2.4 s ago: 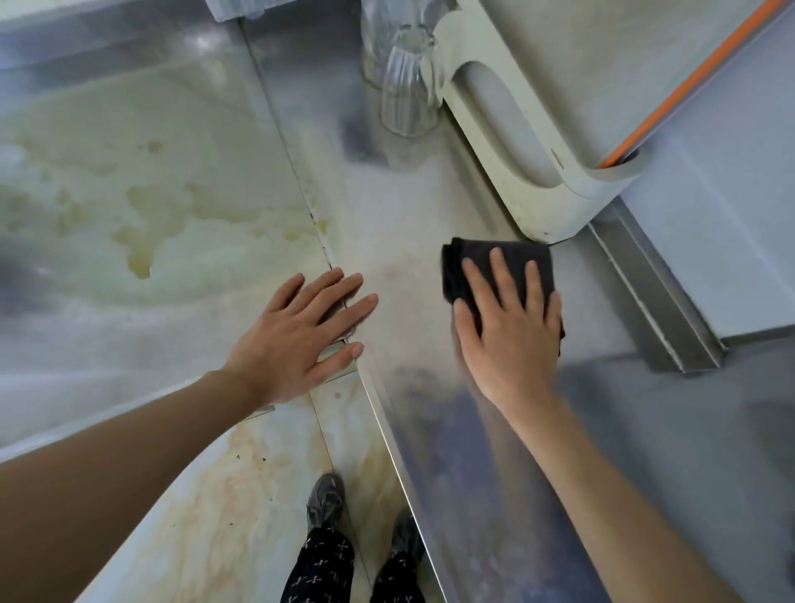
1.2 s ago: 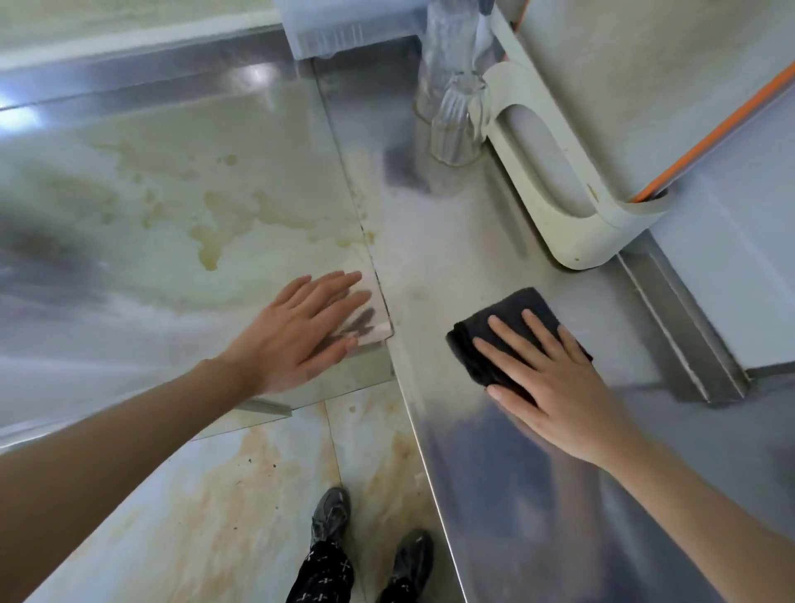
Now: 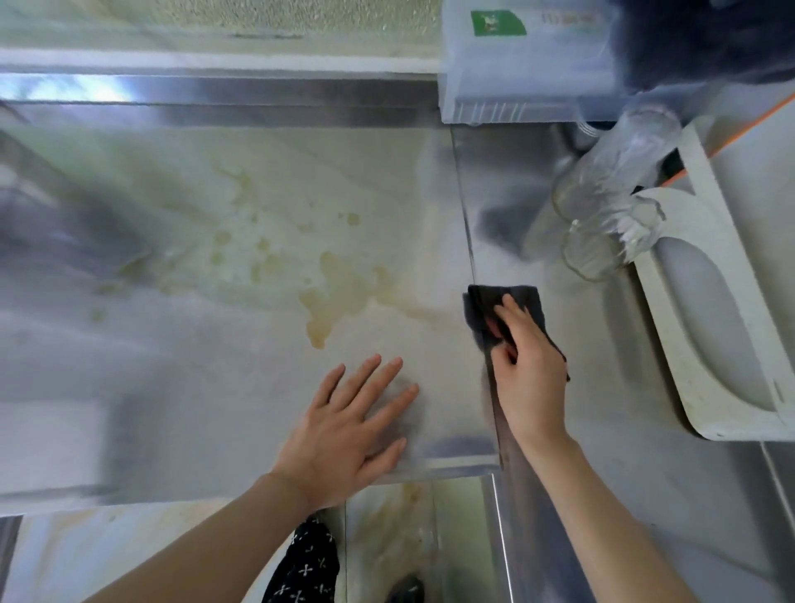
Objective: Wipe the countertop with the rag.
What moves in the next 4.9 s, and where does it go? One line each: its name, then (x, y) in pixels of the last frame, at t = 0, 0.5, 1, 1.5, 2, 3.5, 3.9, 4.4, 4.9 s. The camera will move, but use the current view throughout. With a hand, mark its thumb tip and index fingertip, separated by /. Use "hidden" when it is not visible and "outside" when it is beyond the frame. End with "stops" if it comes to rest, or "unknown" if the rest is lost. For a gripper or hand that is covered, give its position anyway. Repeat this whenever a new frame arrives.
dark gray folded rag: (513, 331) (394, 369) (430, 285) (401, 257) (396, 198) (450, 192) (389, 162) (337, 148) (329, 168)
left hand: (400, 437)/(408, 387) (304, 397)/(312, 368) (271, 354)/(258, 311) (269, 354)/(261, 314) (270, 347)/(263, 311) (404, 266)/(402, 239) (256, 260)/(255, 249) (249, 289)/(243, 260) (253, 298)/(246, 264)
right hand: (505, 343)/(502, 303) (364, 391)/(366, 353) (389, 287)/(400, 254) (363, 268)/(369, 236) (359, 210)/(364, 181) (416, 197)/(422, 173) (353, 159)/(365, 134) (302, 155)/(306, 130) (297, 177)/(300, 150)

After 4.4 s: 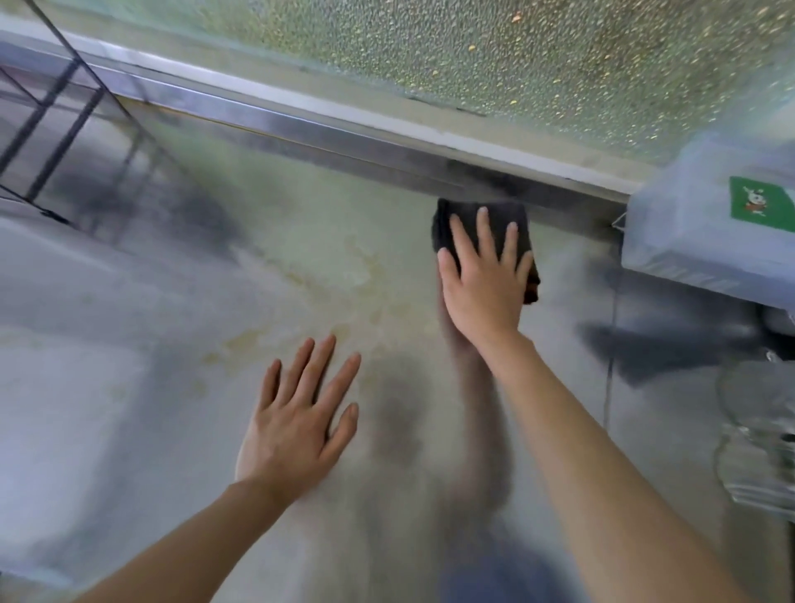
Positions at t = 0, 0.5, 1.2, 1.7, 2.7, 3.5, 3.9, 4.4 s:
dark gray folded rag: (484, 250) (471, 274) (422, 404) (414, 427) (439, 440) (266, 550) (241, 530) (235, 496)
left hand: (352, 399)/(349, 352) (352, 406)/(351, 355) (287, 434)/(303, 385) (256, 444)/(281, 400) (256, 452)/(279, 395) (135, 487)/(175, 439) (135, 487)/(174, 442) (130, 492)/(168, 448)
right hand: (444, 249)/(454, 216) (433, 276)/(442, 240) (383, 423)/(389, 379) (375, 446)/(382, 400) (398, 425)/(424, 381) (220, 572)/(240, 512) (189, 532)/(227, 481) (178, 492)/(225, 445)

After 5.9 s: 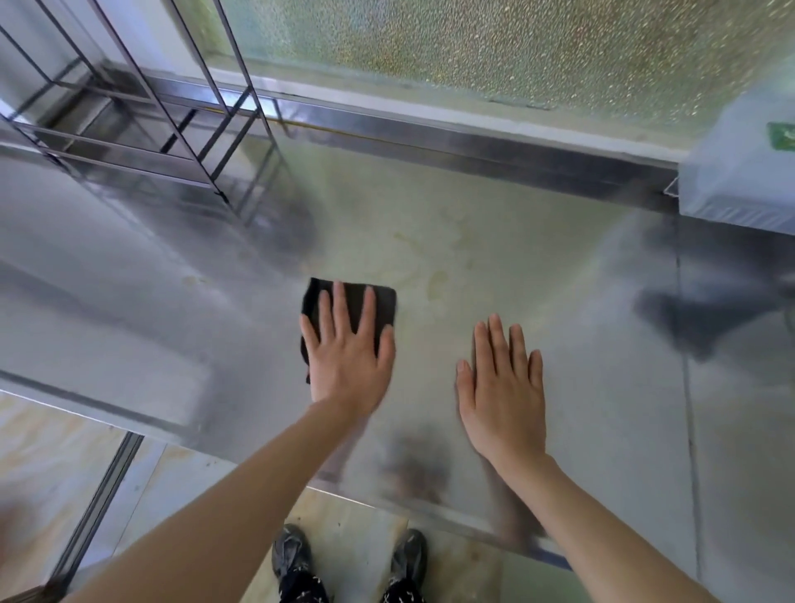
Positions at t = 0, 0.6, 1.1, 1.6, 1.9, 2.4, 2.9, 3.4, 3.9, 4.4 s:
dark gray folded rag: (345, 327) (388, 329) (382, 307) (407, 298) (403, 289) (434, 299) (430, 236) (445, 215) (429, 191) (384, 258)
left hand: (386, 328)/(366, 290) (428, 341)/(411, 298) (423, 316)/(409, 276) (449, 305)/(430, 267) (440, 300)/(429, 266) (470, 319)/(465, 281) (466, 248)/(461, 214) (478, 230)/(476, 200) (462, 203)/(458, 174) (420, 269)/(410, 238)
right hand: (465, 362)/(482, 331) (517, 303)/(530, 268) (520, 301)/(532, 267) (520, 300)/(530, 265) (518, 302)/(529, 267) (519, 301)/(528, 266) (537, 242)/(547, 215) (536, 245)/(546, 223) (536, 246)/(546, 225) (542, 236)/(549, 218)

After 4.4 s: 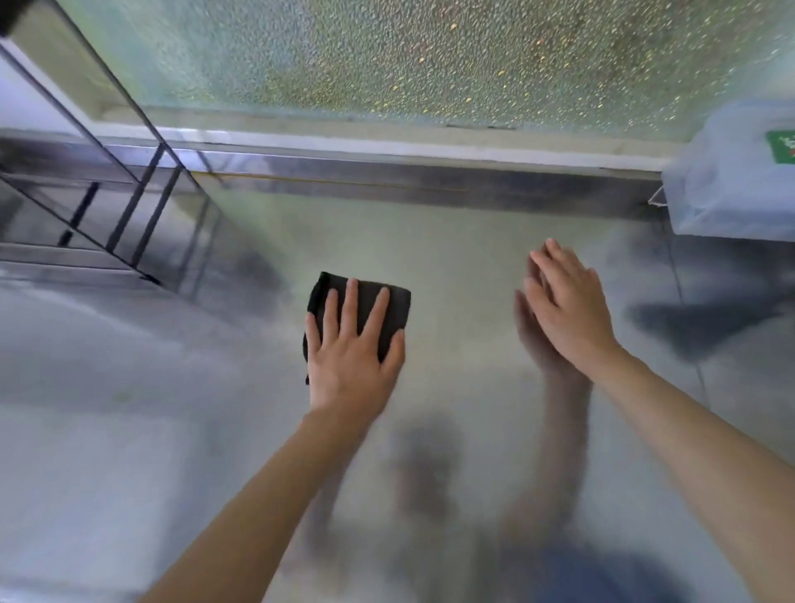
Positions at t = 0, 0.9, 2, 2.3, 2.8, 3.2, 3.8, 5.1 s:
dark gray folded rag: (355, 327) (208, 545) (76, 419) (179, 382) (221, 356) (256, 360) (261, 300) (161, 460)
left hand: (400, 336)/(383, 296) (268, 541)/(236, 485) (122, 407)/(104, 366) (209, 403)/(216, 358) (246, 385)/(266, 347) (271, 395)/(301, 363) (282, 323)/(301, 292) (140, 519)/(163, 462)
right hand: (529, 275)/(532, 250) (374, 435)/(383, 386) (281, 398)/(303, 355) (283, 395)/(302, 353) (331, 291)/(359, 261) (337, 286)/(362, 255) (344, 291)/(365, 263) (158, 418)/(180, 381)

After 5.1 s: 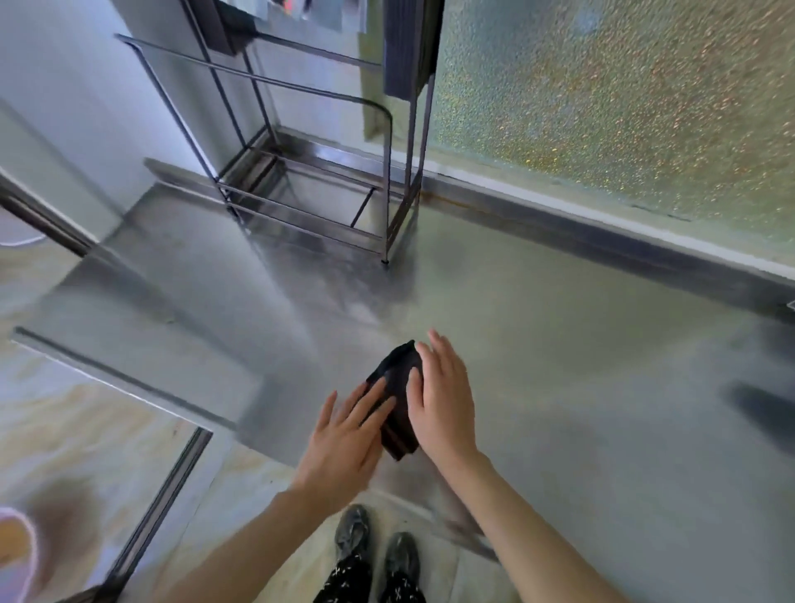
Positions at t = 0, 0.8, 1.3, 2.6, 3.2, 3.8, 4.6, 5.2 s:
dark gray folded rag: (399, 397) (293, 403) (216, 360) (192, 256) (186, 219) (179, 221) (172, 313) (77, 325)
left hand: (379, 433)/(389, 400) (174, 425)/(196, 404) (83, 315)/(97, 289) (92, 292)/(102, 270) (96, 296)/(102, 272) (91, 291)/(101, 271) (46, 290)/(68, 271) (2, 361)/(3, 333)
right hand: (415, 366)/(417, 345) (246, 418)/(278, 378) (173, 361)/(219, 332) (159, 261)/(188, 233) (156, 222)/(178, 195) (147, 225)/(162, 197) (135, 316)/(167, 285) (35, 346)/(63, 310)

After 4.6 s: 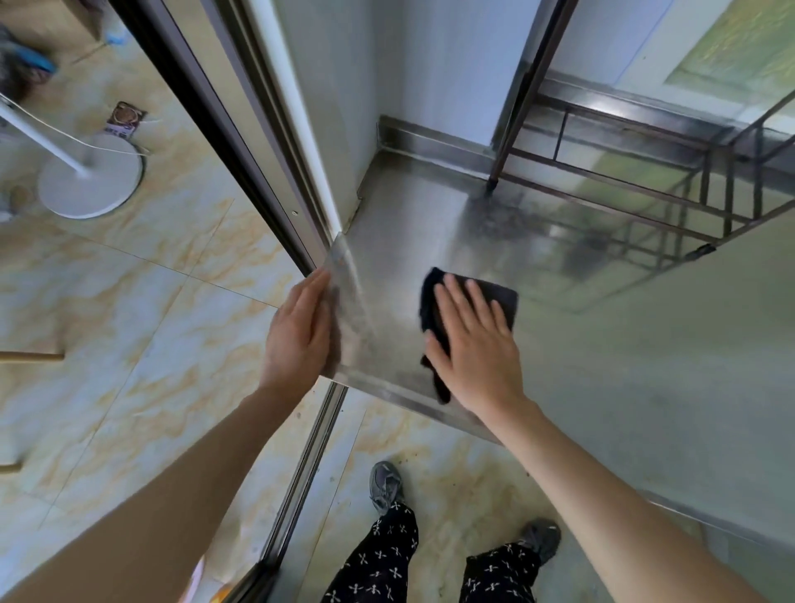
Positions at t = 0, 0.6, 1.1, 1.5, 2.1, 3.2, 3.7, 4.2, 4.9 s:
dark gray folded rag: (468, 323) (347, 341) (578, 399) (572, 380) (744, 449) outside outside hidden hidden
left hand: (325, 303)/(331, 275) (277, 389)/(264, 354) (455, 358)/(463, 328) (485, 351)/(488, 316) (496, 353)/(488, 315) outside outside unknown
right hand: (429, 329)/(442, 287) (313, 370)/(321, 322) (537, 397)/(558, 360) (528, 368)/(556, 337) (698, 430)/(730, 401) outside outside unknown

